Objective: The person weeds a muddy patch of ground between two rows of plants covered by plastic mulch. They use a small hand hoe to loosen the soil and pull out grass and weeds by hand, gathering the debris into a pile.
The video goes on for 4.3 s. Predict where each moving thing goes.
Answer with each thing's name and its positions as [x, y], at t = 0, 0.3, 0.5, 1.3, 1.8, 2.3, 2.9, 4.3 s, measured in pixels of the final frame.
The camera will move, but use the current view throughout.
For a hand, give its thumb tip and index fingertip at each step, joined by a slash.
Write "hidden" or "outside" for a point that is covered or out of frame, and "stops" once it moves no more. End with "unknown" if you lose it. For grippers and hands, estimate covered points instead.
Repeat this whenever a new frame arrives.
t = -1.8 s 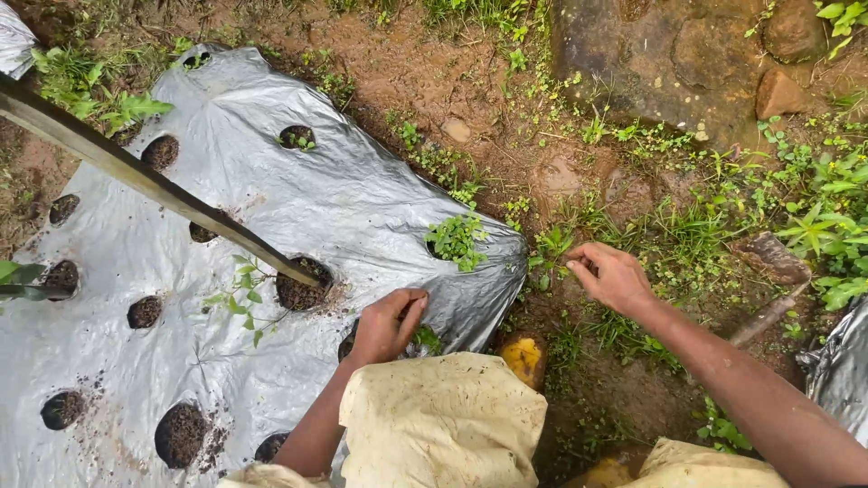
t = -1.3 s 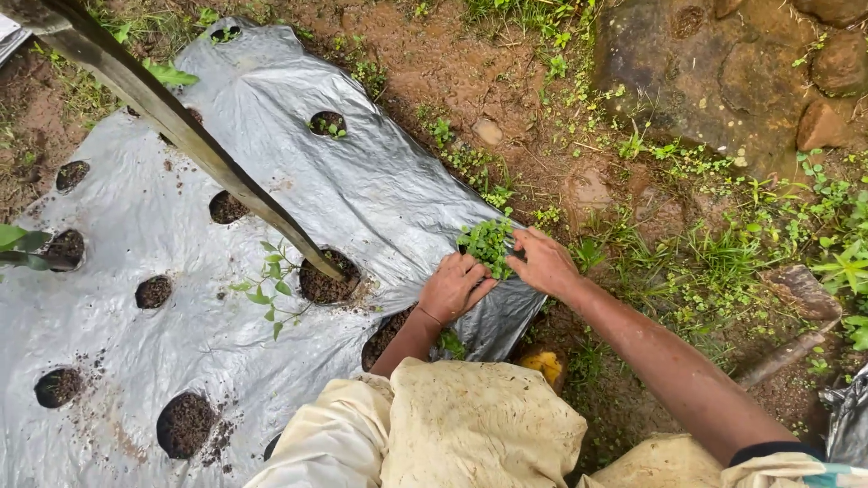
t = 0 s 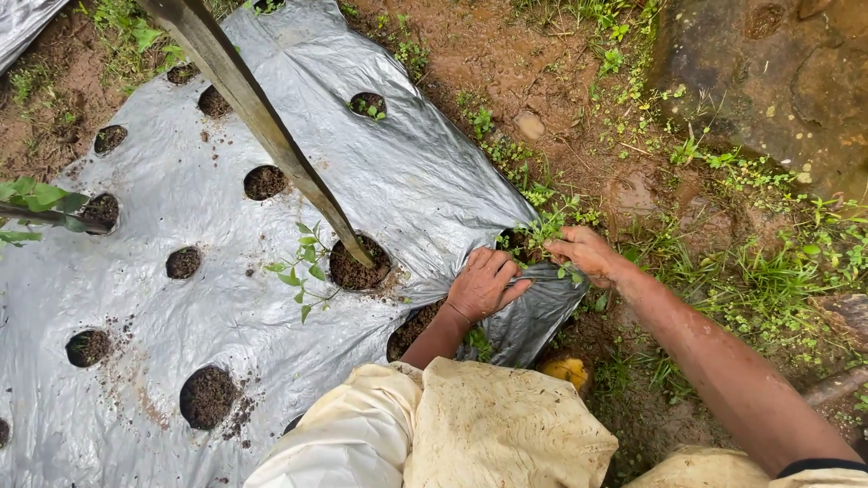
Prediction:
small-leaved weed clump: [547, 233] [575, 210] [586, 236] [588, 330] stops
left hand: [529, 280]/[514, 276] [528, 281]/[513, 275] [528, 280]/[512, 274] [529, 281]/[512, 274] [529, 282]/[499, 267] [526, 281]/[497, 266] [524, 282]/[496, 268] [511, 268]/[504, 264]
right hand: [548, 240]/[552, 249] [585, 218]/[588, 235] [600, 251]/[614, 262] [551, 268]/[547, 254] [533, 249]/[533, 246] [515, 254]/[517, 248] [515, 245]/[521, 247] [525, 266]/[533, 263]

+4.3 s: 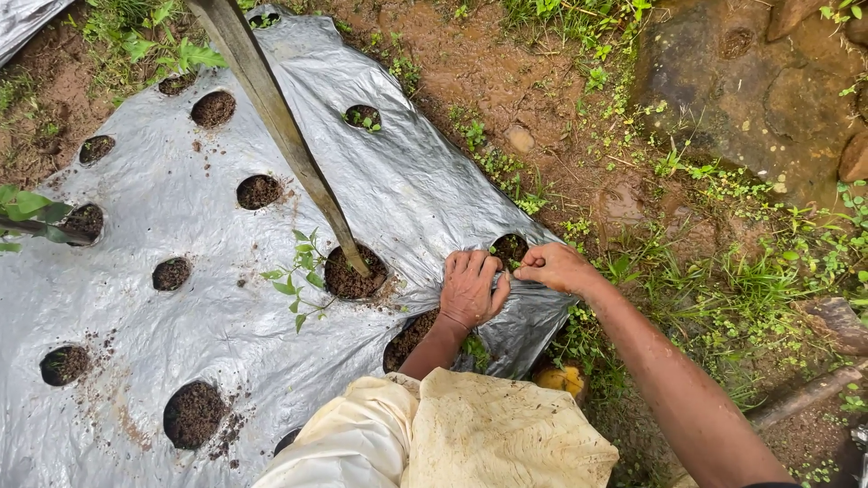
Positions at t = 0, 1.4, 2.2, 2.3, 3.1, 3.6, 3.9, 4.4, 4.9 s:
small-leaved weed clump: [580, 339] [580, 339] [580, 339] [580, 339] [580, 339] [573, 366] [571, 442] hidden hidden
left hand: [505, 275]/[498, 271] [501, 272]/[495, 269] [510, 272]/[502, 272] [513, 274]/[509, 273] [561, 331]/[556, 324] [570, 340]/[570, 334] [610, 303]/[603, 290] [718, 362]/[704, 357] [622, 352]/[610, 351]
right hand: [518, 274]/[525, 271] [506, 251]/[504, 246] [652, 297]/[649, 311] [658, 313]/[654, 325] [575, 342]/[581, 299] [581, 379]/[591, 373] [582, 444]/[589, 432] [613, 408]/[612, 391] [605, 378]/[608, 375]

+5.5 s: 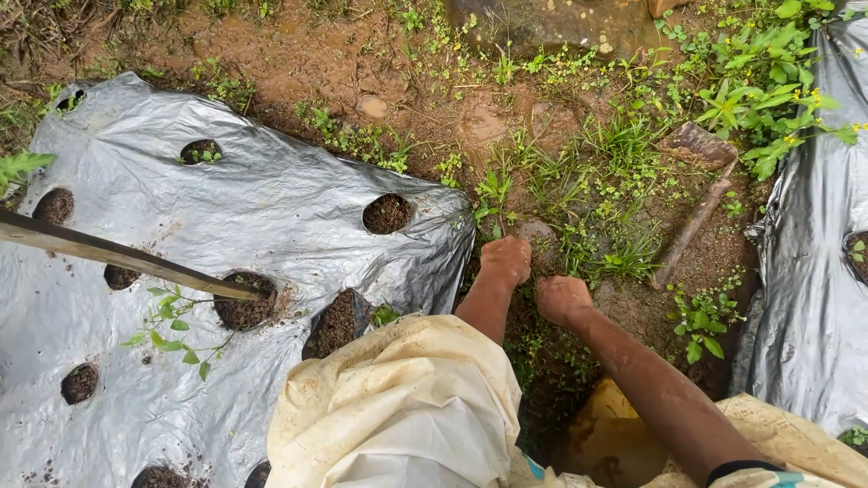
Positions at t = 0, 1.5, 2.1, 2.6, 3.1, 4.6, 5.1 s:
left hand: [527, 261]/[519, 267] [530, 260]/[527, 266] [509, 262]/[506, 269] [510, 261]/[507, 270] [509, 260]/[509, 276] [553, 253]/[550, 253] [624, 260]/[623, 255]
right hand: [541, 292]/[544, 291] [550, 284]/[558, 286] [533, 263]/[544, 261] [519, 248]/[537, 244] [523, 257]/[536, 257] [585, 296]/[598, 294] [573, 363]/[581, 358]

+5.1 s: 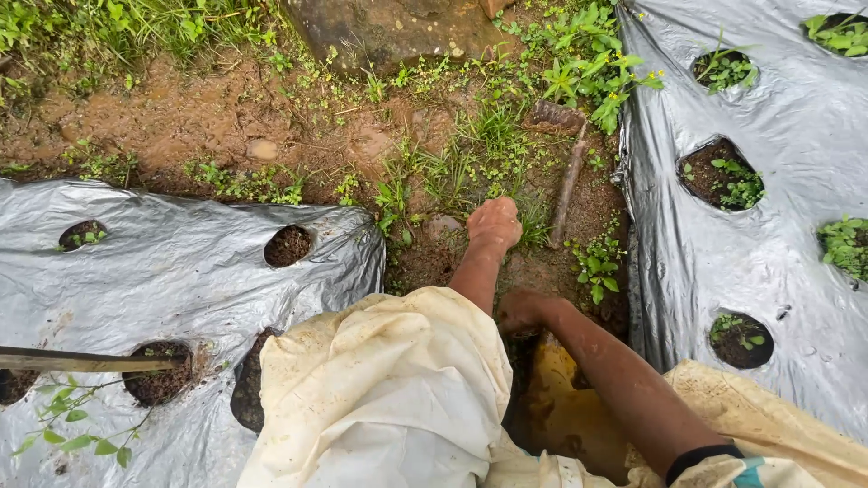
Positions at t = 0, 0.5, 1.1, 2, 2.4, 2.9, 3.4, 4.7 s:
broad-leaved weed: [597, 267] [600, 259] [596, 263] [555, 302] stops
left hand: [517, 227]/[516, 223] [557, 265]/[556, 261] [567, 270]/[559, 270] [557, 269]/[548, 269] [557, 269]/[547, 269] [552, 271]/[543, 270] [549, 262]/[544, 262] [537, 267]/[534, 264]
right hand: [502, 331]/[511, 326] [590, 285]/[600, 283] [589, 281]/[599, 291] [606, 276]/[613, 264] [587, 264]/[600, 264] [597, 267]/[602, 259] [545, 279]/[547, 279] [573, 257]/[577, 245]

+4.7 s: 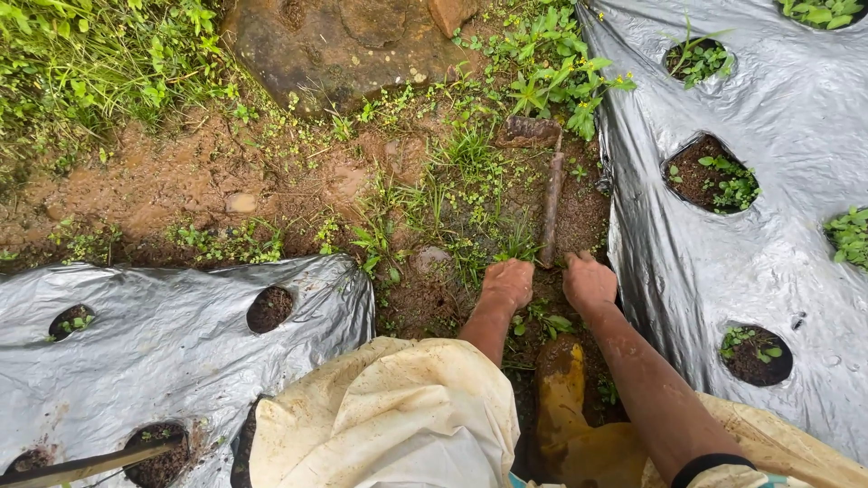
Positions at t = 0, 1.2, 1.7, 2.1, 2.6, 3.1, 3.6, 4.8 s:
left hand: [530, 289]/[528, 286] [530, 285]/[526, 279] [526, 286]/[521, 276] [534, 283]/[534, 269] [520, 272]/[515, 255] [491, 279]/[485, 261] stops
right hand: [567, 272]/[570, 259] [583, 265]/[591, 255] [570, 272]/[580, 260] [597, 255]/[606, 247] [558, 271]/[567, 268] [533, 272]/[538, 266] [522, 273]/[526, 260] [526, 259]/[528, 250]

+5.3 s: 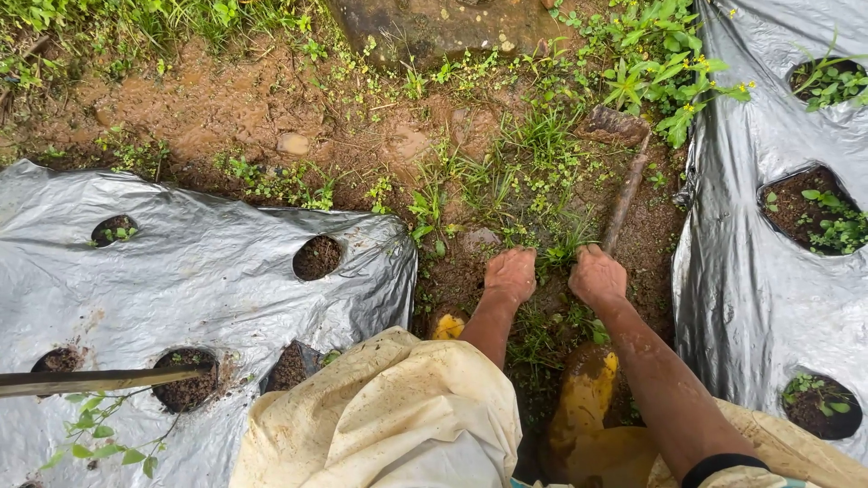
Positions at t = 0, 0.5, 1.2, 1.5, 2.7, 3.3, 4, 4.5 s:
grass tuft: [570, 244] [570, 244] [546, 265] [547, 278] hidden hidden hidden hidden
left hand: [533, 278]/[533, 261] [536, 275]/[535, 258] [527, 278]/[524, 261] [530, 275]/[526, 259] [528, 280]/[525, 261] [527, 278]/[523, 261] [526, 273]/[527, 259] [511, 273]/[513, 264]
right hand: [571, 269]/[580, 260] [553, 292]/[556, 284] [565, 270]/[571, 269] [555, 276]/[569, 274] [556, 266]/[578, 261] [557, 263]/[577, 273] [560, 320]/[574, 319] [535, 282]/[538, 270]

